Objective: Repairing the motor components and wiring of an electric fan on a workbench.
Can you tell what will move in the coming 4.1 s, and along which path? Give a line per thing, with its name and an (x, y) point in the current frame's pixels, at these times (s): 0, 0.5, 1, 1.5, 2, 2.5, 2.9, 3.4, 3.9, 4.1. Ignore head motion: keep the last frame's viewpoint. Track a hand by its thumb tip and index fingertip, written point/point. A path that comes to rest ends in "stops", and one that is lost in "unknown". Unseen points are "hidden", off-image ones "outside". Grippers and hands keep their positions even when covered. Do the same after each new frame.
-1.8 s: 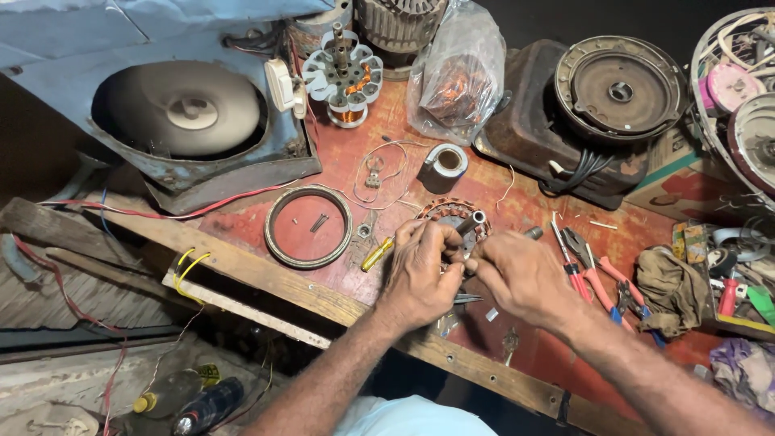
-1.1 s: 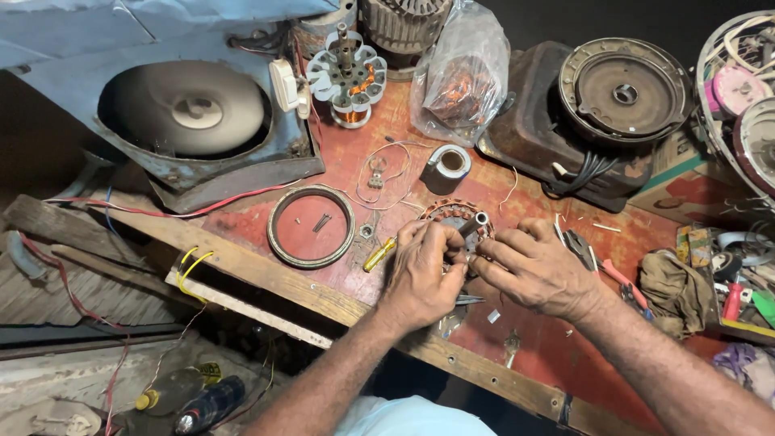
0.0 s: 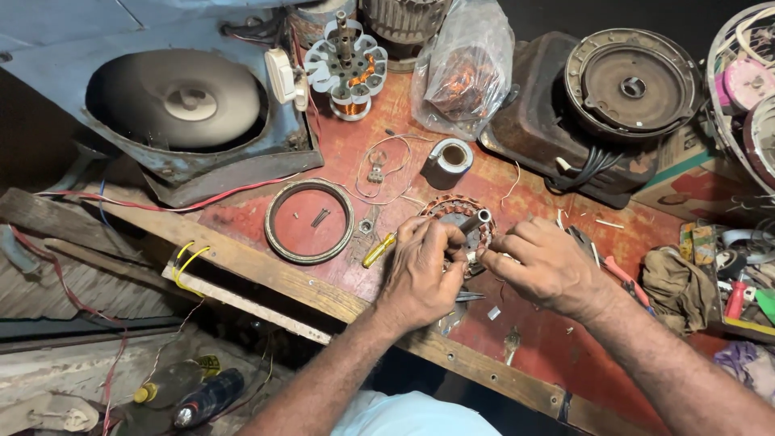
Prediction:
copper-wound fan stator with shaft: (458, 233) (457, 234) (457, 235) (459, 234) (457, 235) (458, 236) (458, 236) (460, 238) (449, 246) (449, 246)
left hand: (459, 260)/(456, 240) (456, 264)/(454, 241) (455, 263)/(454, 241) (447, 259)/(449, 232) (453, 264)/(452, 236) (454, 262)/(450, 235) (453, 266)/(454, 233) (453, 262)/(455, 233) (447, 280)/(446, 269) (407, 271)/(403, 259)
right hand: (503, 273)/(486, 256) (473, 264)/(487, 263) (488, 274)/(492, 266) (482, 275)/(489, 269) (478, 269)/(480, 262) (486, 259)/(492, 239) (478, 271)/(483, 255) (511, 269)/(516, 255) (503, 278)/(506, 270) (505, 282)/(507, 273)

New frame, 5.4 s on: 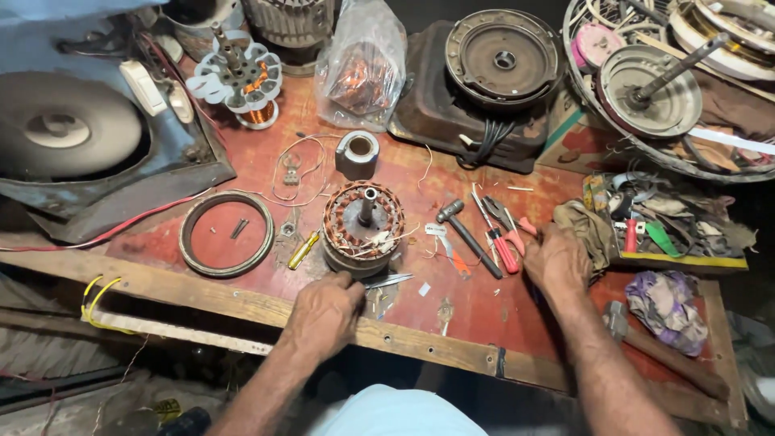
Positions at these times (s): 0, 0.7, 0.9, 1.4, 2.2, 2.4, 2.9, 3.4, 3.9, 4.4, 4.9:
red-handled combination pliers: (515, 229) (512, 235) (515, 228) (543, 189) (495, 205) (511, 211) (416, 289) (365, 329) (367, 320) (372, 306) (378, 295)
left hand: (351, 309)/(355, 299) (387, 321)/(389, 315) (388, 321)/(385, 317) (412, 317)/(410, 310) (502, 305)/(465, 220) (508, 310)/(468, 224) (427, 313)/(414, 265) (375, 342)/(378, 322) (375, 334)/(384, 323) (375, 320)/(393, 297) (381, 303)/(399, 283)
right hand: (534, 237)/(540, 229) (504, 244)/(512, 234) (509, 239)/(518, 223) (547, 212)/(553, 190) (518, 241)/(512, 215) (526, 250)/(519, 223) (443, 240)/(436, 224) (389, 235)/(387, 225) (389, 238)/(386, 229) (387, 234)/(374, 223) (395, 239)/(379, 227)

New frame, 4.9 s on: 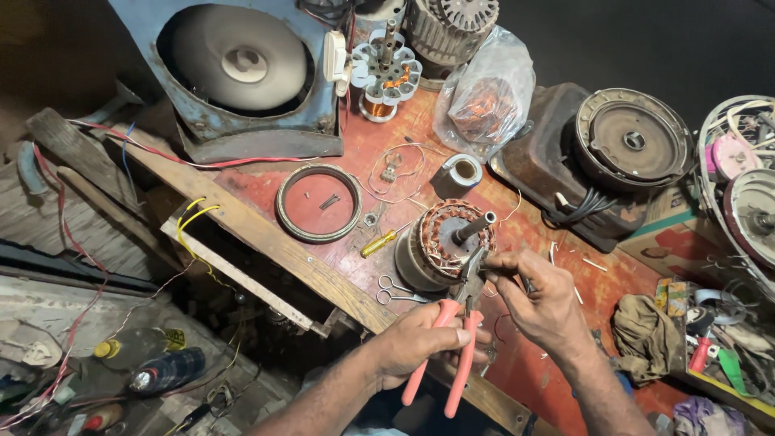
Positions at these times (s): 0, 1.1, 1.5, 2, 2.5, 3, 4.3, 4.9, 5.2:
red-handled combination pliers: (458, 322) (461, 319) (461, 319) (457, 324) (458, 340) (426, 318) (523, 322) (513, 337) (513, 337)
blue-handled wire stripper: (613, 369) (613, 369) (613, 369) (613, 369) (613, 369) (613, 369) (608, 396) (659, 398) (580, 311)
short piece of thin pale wire: hidden hidden hidden hidden (562, 257) (573, 269) stops
left hand: (465, 332)/(478, 320) (470, 335)/(479, 323) (471, 338)/(477, 326) (467, 336)/(470, 328) (456, 359)/(478, 308) (416, 318)/(423, 306) (521, 355)/(520, 335) (587, 391)/(584, 324) (484, 294)/(480, 272)
right hand: (499, 278)/(490, 261) (498, 277)/(490, 262) (495, 279)/(487, 262) (495, 281)/(491, 273) (554, 261)/(560, 247) (498, 282)/(497, 268) (596, 365)/(609, 368) (610, 334)/(598, 307) (515, 281)/(513, 264)

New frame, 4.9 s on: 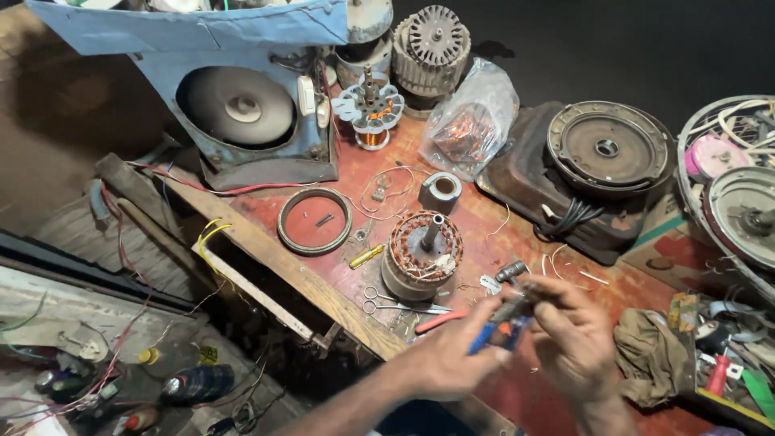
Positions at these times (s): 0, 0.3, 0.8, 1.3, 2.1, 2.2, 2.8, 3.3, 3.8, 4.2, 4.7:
blue-handled wire stripper: (501, 322) (387, 236) (370, 226) (417, 233) (405, 228) (400, 227) (398, 223) (383, 269) stops
left hand: (507, 353)/(514, 294) (413, 269)/(411, 251) (401, 259)/(400, 237) (415, 261)/(409, 233) (403, 257)/(407, 228) (400, 255)/(405, 226) (407, 252)/(397, 224) (371, 300)/(370, 258) (373, 304)/(370, 260) (366, 303)/(369, 277) (365, 309)/(369, 290)
right hand: (543, 304)/(533, 280) (463, 264)/(463, 249) (425, 269)/(425, 259) (436, 271)/(428, 260) (433, 265)/(437, 261) (440, 261)/(436, 260) (430, 258)/(432, 255) (422, 258)/(442, 260) (421, 257)/(448, 262) stops

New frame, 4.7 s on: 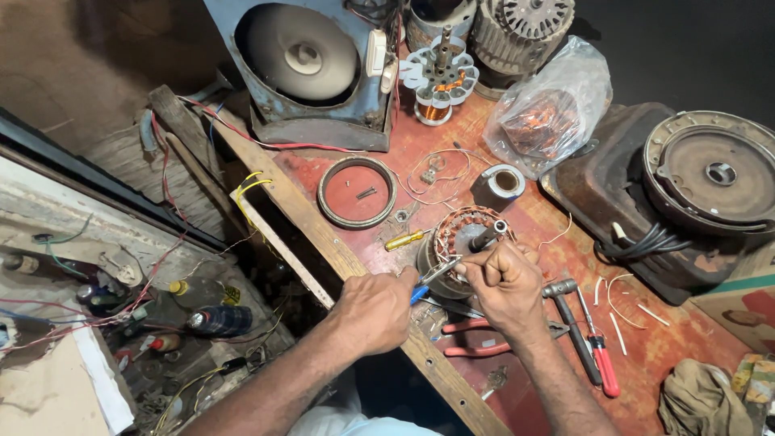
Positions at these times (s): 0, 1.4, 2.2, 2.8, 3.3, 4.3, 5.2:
blue-handled wire stripper: (425, 282) (415, 271) (439, 234) (404, 248) (394, 252) stops
left hand: (395, 308)/(403, 288) (392, 277)/(393, 251) (435, 249)/(427, 208) (416, 269)/(401, 218) (479, 284)/(480, 278) (480, 283)/(488, 276) (479, 281)/(494, 270)
right hand: (460, 266)/(495, 285) (460, 269)/(476, 286) (494, 280)/(511, 292) (484, 273)/(502, 278) (494, 286)/(507, 295) (503, 300)/(497, 288) (495, 309)/(497, 298)

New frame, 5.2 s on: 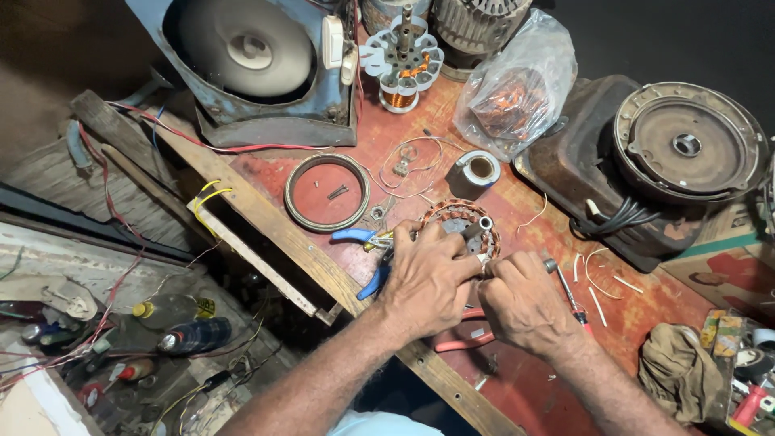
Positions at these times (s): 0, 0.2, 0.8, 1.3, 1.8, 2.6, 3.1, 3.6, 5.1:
copper-wound fan stator with shaft: (459, 237) (461, 238) (461, 235) (458, 236) (456, 237) (465, 256) stops
left hand: (469, 278)/(483, 264) (470, 279)/(479, 269) (469, 276)/(473, 265) (459, 275)/(460, 262) (460, 278)/(460, 270) (474, 286)/(469, 269) (513, 404)/(521, 390) outside (258, 367)/(187, 314)
right hand: (487, 302)/(488, 292) (490, 299)/(493, 291) (513, 290)/(522, 273) (500, 279)/(497, 269) (494, 263)/(510, 260) (492, 262)/(510, 262) (656, 182)/(661, 196) outside (334, 363)/(339, 263)

